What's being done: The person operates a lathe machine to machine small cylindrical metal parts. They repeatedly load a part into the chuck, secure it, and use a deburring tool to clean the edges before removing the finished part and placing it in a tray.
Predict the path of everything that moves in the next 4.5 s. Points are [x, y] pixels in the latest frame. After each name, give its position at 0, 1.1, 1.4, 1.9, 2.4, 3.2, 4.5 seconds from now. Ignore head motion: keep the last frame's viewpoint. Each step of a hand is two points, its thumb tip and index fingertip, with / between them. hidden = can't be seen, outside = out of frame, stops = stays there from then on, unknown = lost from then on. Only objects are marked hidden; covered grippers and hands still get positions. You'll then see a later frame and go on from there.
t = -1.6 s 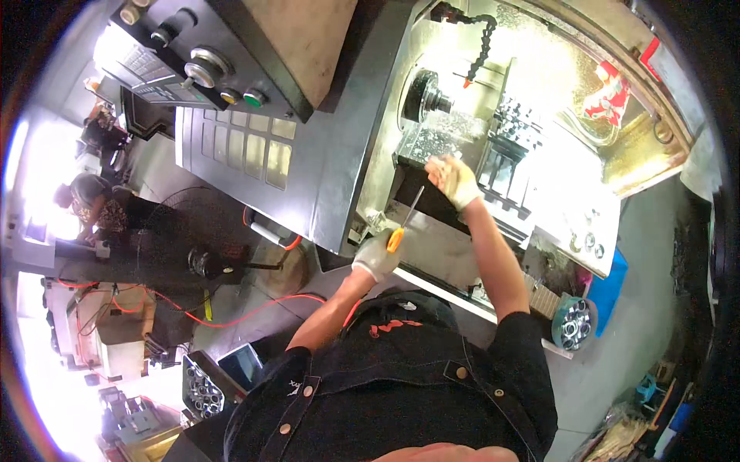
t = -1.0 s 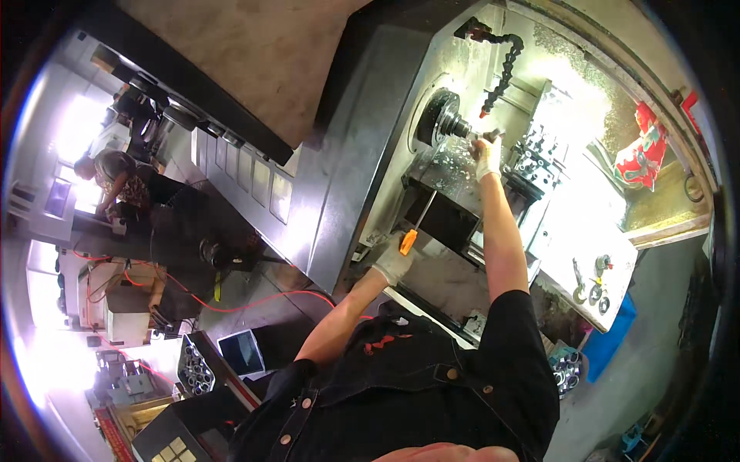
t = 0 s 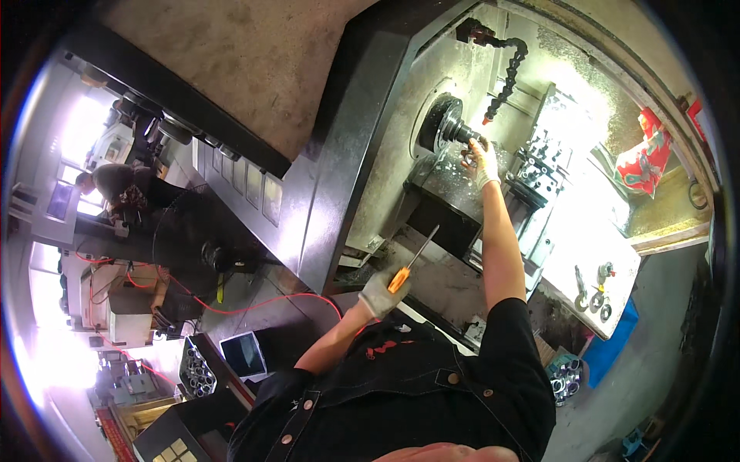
orange-handled deburring tool: [409, 267] [374, 309] [373, 314] [259, 202] [289, 177] [308, 171] [418, 428]
gray sliding lathe door with grid window: [310, 194] [310, 194] [310, 194] [310, 194] [310, 194] [323, 221] [417, 372]
small metal ring: [469, 159] hidden hidden hidden hidden hidden [467, 446]
left hand: [407, 285]/[403, 275] [379, 321]/[379, 312] [376, 329]/[377, 320] [247, 211]/[242, 193] [269, 189]/[269, 177] [288, 196]/[291, 176] [399, 426]/[415, 423]
right hand: [469, 139]/[475, 136] [466, 146]/[477, 130] [463, 134]/[467, 137] [468, 134]/[474, 130] [470, 134]/[473, 132] [384, 276]/[384, 261] [481, 453]/[479, 439]

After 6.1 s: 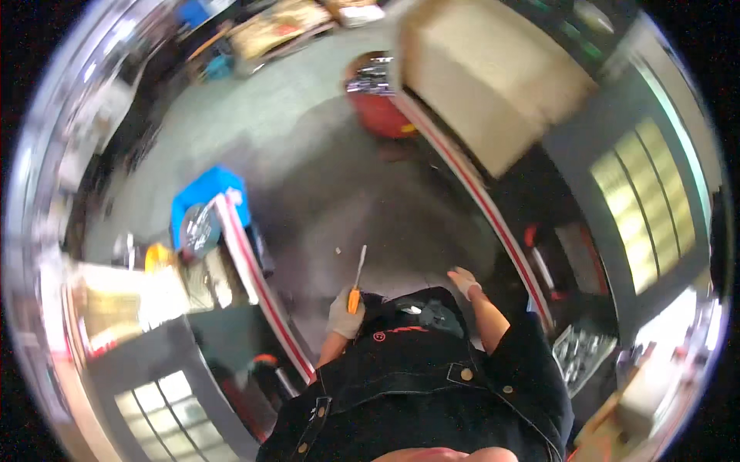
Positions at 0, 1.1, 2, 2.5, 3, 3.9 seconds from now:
orange-handled deburring tool: [356, 286] [509, 322] [488, 290] [481, 270] [495, 263] [506, 250]
dark sliding lathe door with yellowed grid window: [619, 219] [619, 219] [626, 222] [626, 218] [598, 168] [545, 102]
small metal ring: hidden [571, 362] hidden hidden hidden [556, 211]
left hand: [360, 303]/[356, 288] [498, 334]/[509, 320] [476, 301]/[477, 288] [470, 285]/[472, 270] [484, 282]/[490, 272] [498, 270]/[496, 262]
right hand: [450, 274]/[456, 269] [573, 360]/[572, 359] [617, 354]/[622, 342] [618, 353]/[622, 337] [605, 288]/[604, 275] [569, 217]/[561, 207]

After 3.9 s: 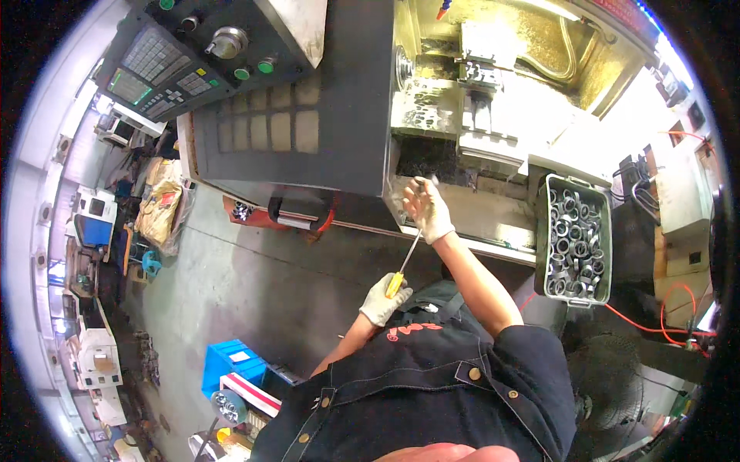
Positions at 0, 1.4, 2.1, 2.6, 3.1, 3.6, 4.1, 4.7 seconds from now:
orange-handled deburring tool: [402, 270] [412, 141] [409, 119] [404, 116] [411, 112] [412, 115] [405, 103] [410, 118]
small metal ring: [416, 191] hidden [424, 72] [420, 72] [418, 74] [416, 79] stops
small metal ring: hidden [403, 84] [405, 78] [404, 79] [406, 80] [421, 95] stops
left hand: [409, 292]/[403, 287] [422, 152]/[404, 159] [414, 131]/[399, 138] [409, 129]/[395, 135] [418, 125]/[403, 131] [422, 127]/[406, 133] [409, 117]/[395, 123] [415, 132]/[398, 137]
right hand: [431, 182]/[418, 181] [407, 76]/[407, 83] [404, 70]/[409, 77] [405, 71]/[409, 78] [403, 74]/[408, 79] [424, 78]/[418, 84] [418, 83]/[414, 86] [413, 76]/[412, 82]

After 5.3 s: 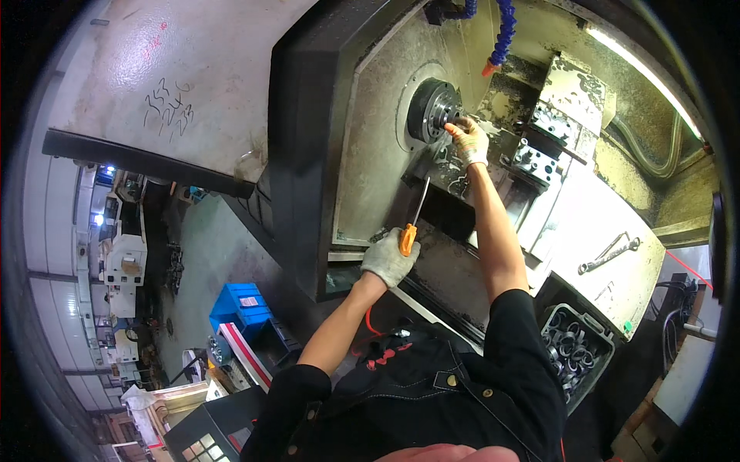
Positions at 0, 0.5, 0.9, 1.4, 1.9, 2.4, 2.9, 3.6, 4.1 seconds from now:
orange-handled deburring tool: [414, 223] [405, 251] [417, 259] [415, 236] [251, 307] [236, 201] [235, 206] [251, 189] [266, 267]
dark sliding lathe door with yellowed grid window: [298, 191] [298, 191] [298, 191] [298, 191] [298, 191] [298, 191] [298, 191] [288, 230] [270, 252]
small metal ring: [458, 119] [450, 117] [451, 118] [452, 119] [445, 120] [448, 119] [448, 121] [402, 149] hidden
left hand: [415, 245]/[401, 239] [410, 271]/[396, 264] [420, 278]/[407, 271] [420, 258]/[409, 250] [274, 310]/[266, 296] [246, 221]/[226, 200] [250, 217]/[219, 188] [261, 215]/[244, 198] [287, 286]/[261, 257]
right hand: [442, 127]/[452, 122] [442, 130]/[454, 111] [444, 129]/[454, 111] [445, 122]/[452, 117] [450, 124]/[463, 115] [453, 120]/[460, 112] [451, 123]/[458, 116] [363, 279]/[357, 257] [358, 307]/[357, 289]

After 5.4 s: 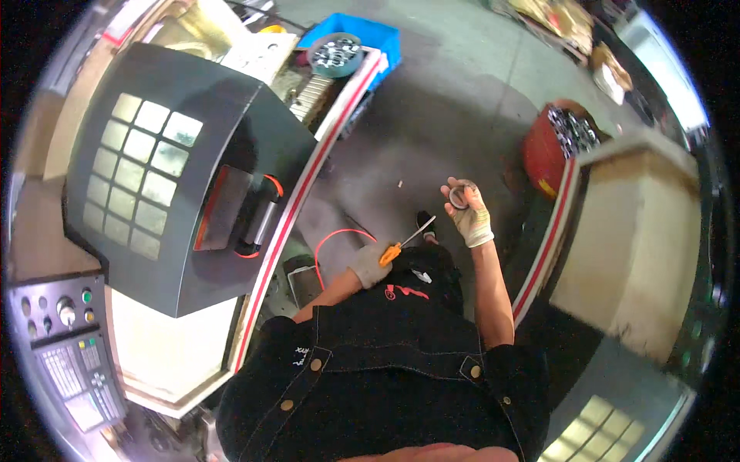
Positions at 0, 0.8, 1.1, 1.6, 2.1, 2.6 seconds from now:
orange-handled deburring tool: [404, 244] [412, 177] [387, 182] [363, 151] [345, 135] [338, 129]
small metal ring: [461, 196] [419, 132] [392, 118] [390, 88] [360, 92] [361, 81]
left hand: [390, 262]/[393, 243] [412, 199]/[404, 190] [390, 205]/[383, 194] [359, 178]/[356, 169] [343, 160]/[340, 152] [345, 146]/[336, 145]
right hand: [470, 191]/[464, 182] [416, 114]/[409, 127] [396, 105]/[389, 113] [387, 80]/[383, 85] [360, 94]/[352, 80] [355, 75]/[355, 80]

